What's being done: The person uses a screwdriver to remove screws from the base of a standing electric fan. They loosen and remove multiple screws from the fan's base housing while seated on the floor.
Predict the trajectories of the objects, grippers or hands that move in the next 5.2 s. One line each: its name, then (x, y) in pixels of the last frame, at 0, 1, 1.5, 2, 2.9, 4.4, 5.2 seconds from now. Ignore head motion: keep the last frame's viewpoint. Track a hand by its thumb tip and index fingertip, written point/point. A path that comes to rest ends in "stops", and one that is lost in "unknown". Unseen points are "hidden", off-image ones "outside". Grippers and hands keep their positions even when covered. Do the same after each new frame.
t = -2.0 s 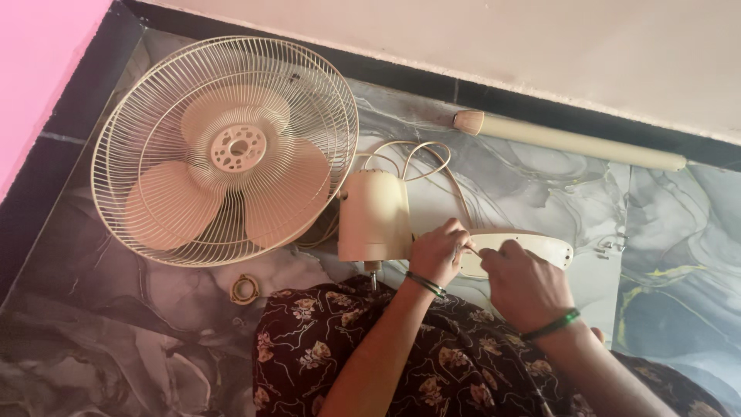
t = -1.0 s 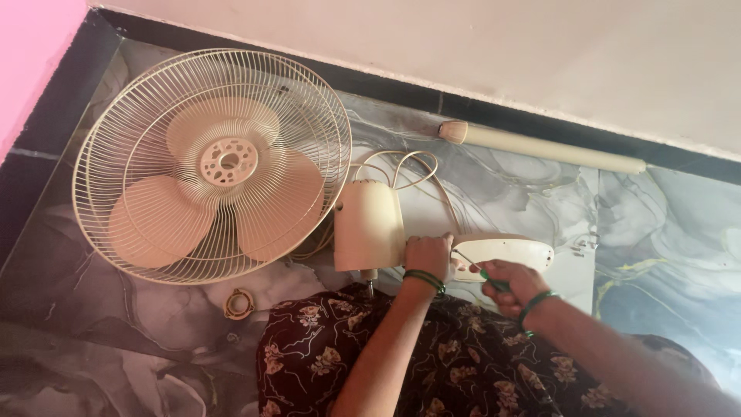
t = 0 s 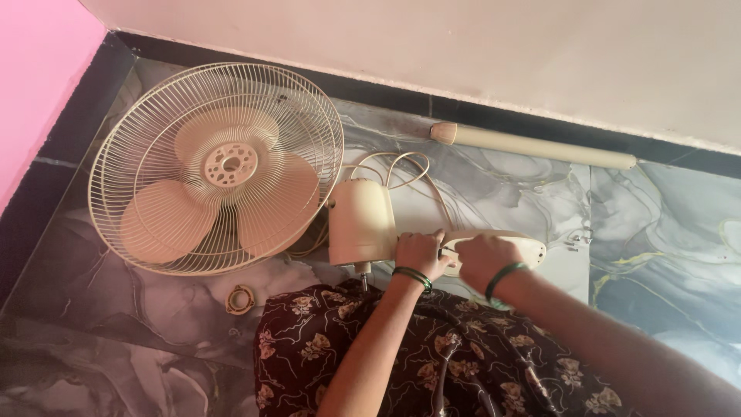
green-handled screwdriver: (454, 251) (454, 249) (464, 278) (451, 254) (454, 255) (452, 260) (457, 255)
right hand: (471, 264)/(467, 258) (465, 264)/(465, 255) (465, 265)/(452, 267) (465, 278)/(462, 261) (468, 275)/(464, 256) (465, 275)/(458, 260) (470, 274)/(464, 255)

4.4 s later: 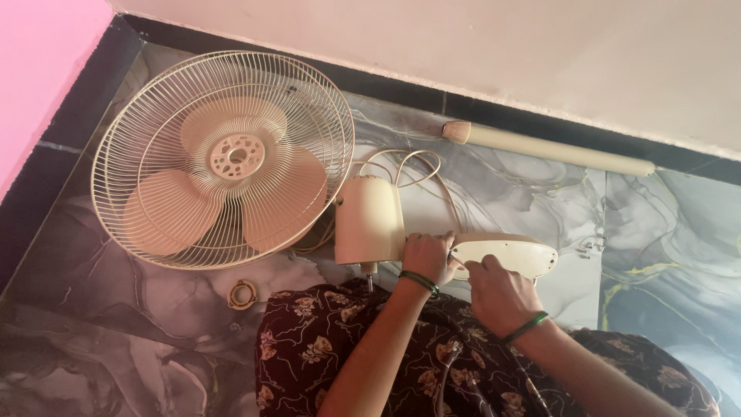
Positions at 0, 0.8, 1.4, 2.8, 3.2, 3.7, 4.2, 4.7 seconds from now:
green-handled screwdriver: (463, 264) (468, 260) (459, 255) (461, 254) (479, 279) (600, 273) (713, 278) (721, 275)
left hand: (465, 268)/(450, 236) (465, 267)/(450, 238) (456, 262)/(451, 235) (461, 266)/(450, 237) (460, 262)/(451, 233) (470, 265)/(460, 222) (601, 255)/(604, 253) (590, 249)/(587, 249)
right hand: (476, 281)/(469, 264) (482, 280)/(476, 260) (478, 286)/(466, 258) (471, 273)/(468, 258) (480, 266)/(465, 259) (603, 253)/(583, 240) (726, 262)/(716, 245) (737, 261)/(729, 244)

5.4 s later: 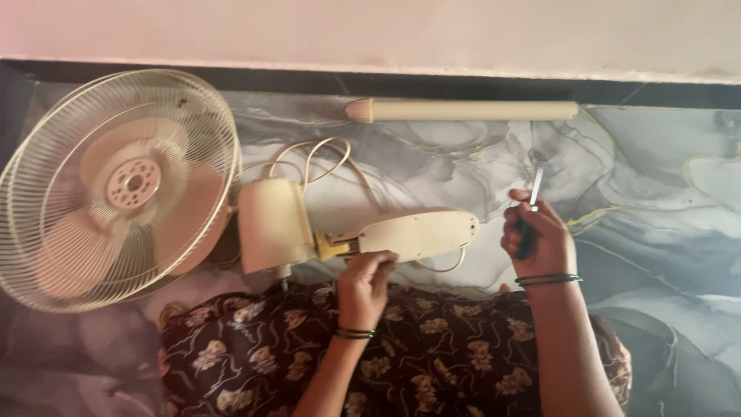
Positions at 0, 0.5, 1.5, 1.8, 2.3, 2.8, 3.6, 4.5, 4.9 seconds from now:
green-handled screwdriver: (529, 218) (430, 271) (397, 287) (382, 276) (378, 273) (376, 272) (383, 276) (374, 281) (368, 284)
small metal screw: (395, 258) (369, 260) (371, 262) (369, 260) (370, 260) (368, 262) hidden hidden hidden
left hand: (390, 258)/(392, 252) (363, 260)/(365, 254) (366, 262)/(365, 254) (367, 261)/(365, 256) (369, 261)/(366, 256) (371, 263)/(363, 257) (370, 265)/(366, 263) stops
right hand: (526, 208)/(515, 195) (421, 265)/(414, 257) (398, 293)/(395, 277) (388, 290)/(385, 276) (385, 289)/(382, 271) (381, 284)/(387, 275) (380, 282)/(384, 273) (373, 290)/(391, 287) (377, 296)/(382, 287)

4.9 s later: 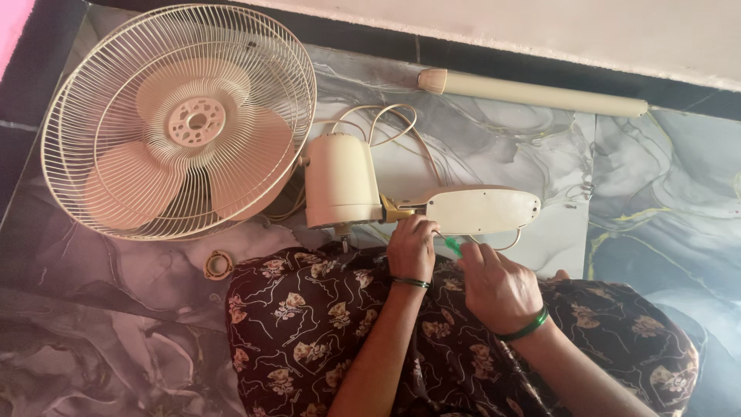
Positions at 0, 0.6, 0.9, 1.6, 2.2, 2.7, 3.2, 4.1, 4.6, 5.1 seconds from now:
right hand: (461, 258)/(468, 249) (454, 263)/(462, 251) (461, 267)/(455, 246) (461, 262)/(461, 248) (450, 272)/(456, 244) (455, 263)/(462, 252) (453, 266)/(456, 245) (453, 267)/(456, 243) (437, 261)/(467, 268) (453, 259)/(455, 245)

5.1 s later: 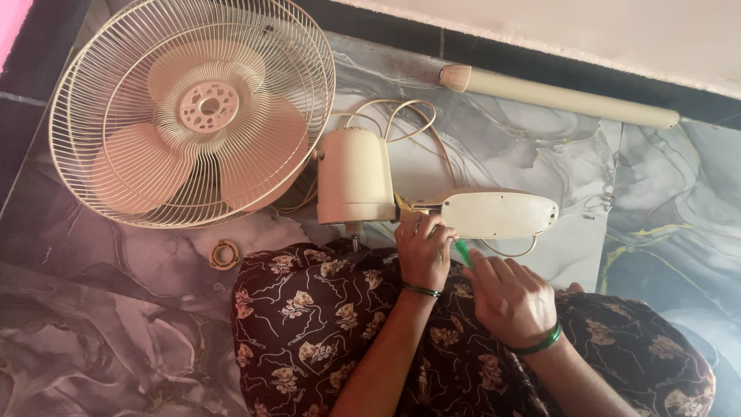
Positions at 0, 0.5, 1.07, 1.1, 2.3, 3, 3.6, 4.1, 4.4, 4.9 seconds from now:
left hand: (452, 236)/(451, 234) (451, 236)/(450, 234) (449, 236)/(453, 233) (448, 235)/(453, 233) (459, 242)/(467, 248) (454, 239)/(461, 243) stops
right hand: (469, 268)/(473, 254) (465, 272)/(474, 242) (463, 276)/(472, 250) (465, 276)/(468, 249) (485, 284)/(479, 258) (485, 273)/(483, 259) (489, 289)/(476, 261) (469, 266)/(483, 265) (469, 272)/(480, 256) (475, 268)/(484, 259)

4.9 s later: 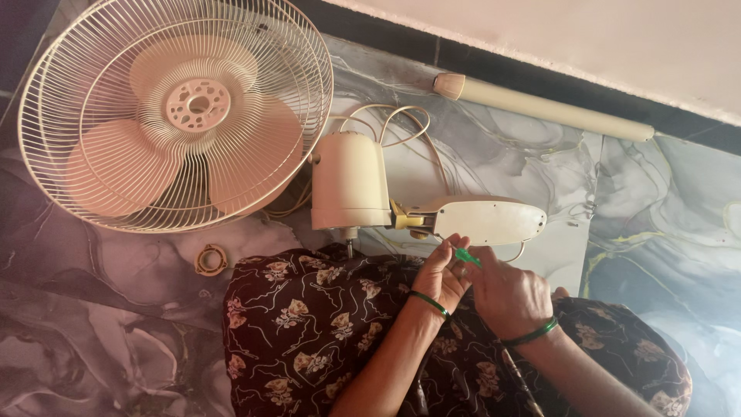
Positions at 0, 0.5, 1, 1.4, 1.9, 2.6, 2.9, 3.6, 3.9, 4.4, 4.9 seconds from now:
right hand: (470, 269)/(478, 261) (472, 270)/(480, 261) (474, 288)/(467, 253) (475, 262)/(479, 257) (475, 275)/(471, 251) (475, 284)/(465, 250) (470, 265)/(469, 252) (467, 275)/(465, 249) (465, 266)/(472, 254) (464, 266)/(465, 248) (460, 263)/(466, 251)

